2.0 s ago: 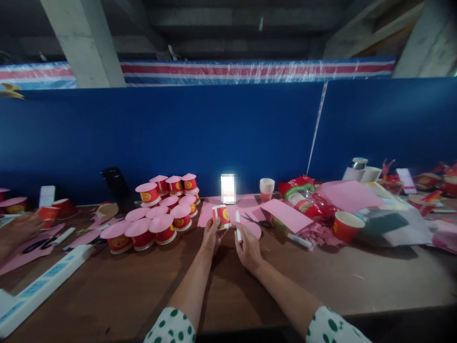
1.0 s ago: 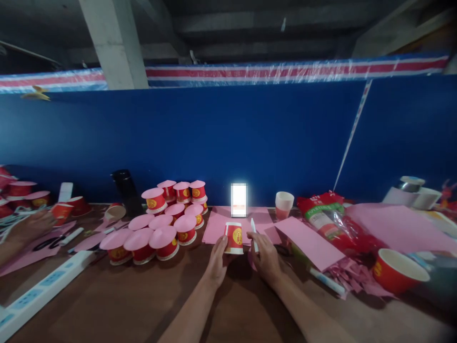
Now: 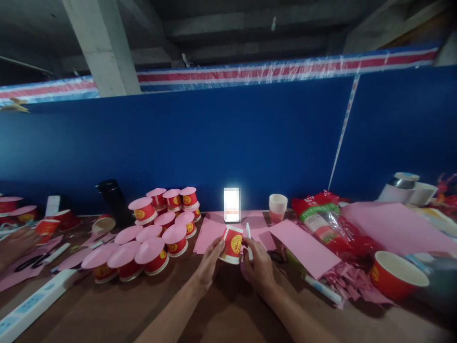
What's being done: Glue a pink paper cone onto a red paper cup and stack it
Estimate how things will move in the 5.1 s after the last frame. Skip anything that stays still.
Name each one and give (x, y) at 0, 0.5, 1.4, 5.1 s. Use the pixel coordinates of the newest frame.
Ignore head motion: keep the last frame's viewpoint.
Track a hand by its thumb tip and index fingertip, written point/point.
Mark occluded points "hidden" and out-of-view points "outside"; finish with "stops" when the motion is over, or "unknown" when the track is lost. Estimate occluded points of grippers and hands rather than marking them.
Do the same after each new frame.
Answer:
red paper cup with gold emblem: (231, 245) (231, 250) (229, 247) (230, 255)
left hand: (225, 241)/(230, 236) (221, 248)/(225, 242) (215, 248)/(225, 242) (230, 260)/(234, 248)
right hand: (246, 250)/(242, 239) (244, 253)/(241, 239) (235, 266)/(242, 236) unknown

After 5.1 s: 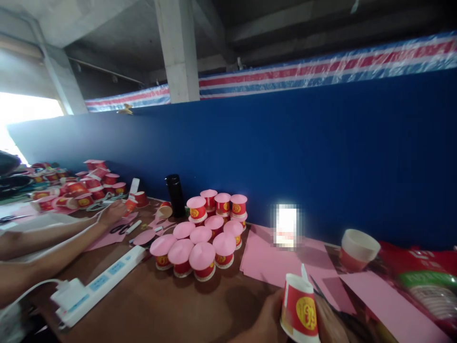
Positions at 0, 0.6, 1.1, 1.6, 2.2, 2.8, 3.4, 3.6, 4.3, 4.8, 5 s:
red paper cup with gold emblem: (301, 308) (298, 309) (297, 308) (294, 304) (284, 289) (287, 290) (289, 290) (290, 292) (286, 286) stops
white glue pen: hidden (305, 277) (306, 279) (309, 288) (315, 301) (333, 316) (338, 322) (337, 323) (335, 318) (327, 316) (326, 317)
left hand: (308, 322)/(302, 296) (295, 296)/(308, 302) (298, 308)/(301, 297) (287, 290)/(295, 292) (293, 298)/(288, 286) (296, 302)/(287, 282) (298, 308)/(290, 282) (299, 310)/(291, 285) (295, 305)/(285, 281) stops

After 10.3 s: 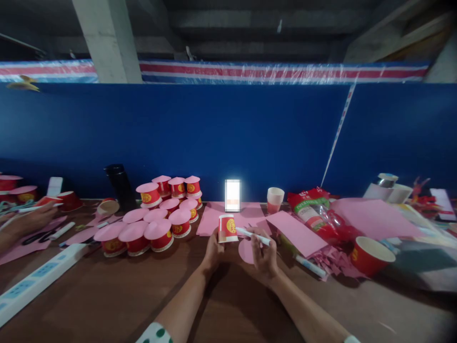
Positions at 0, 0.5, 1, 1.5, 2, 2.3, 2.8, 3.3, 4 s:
white glue pen: (253, 235) (246, 243) stops
right hand: (252, 236)/(246, 236) (244, 240)/(242, 244) stops

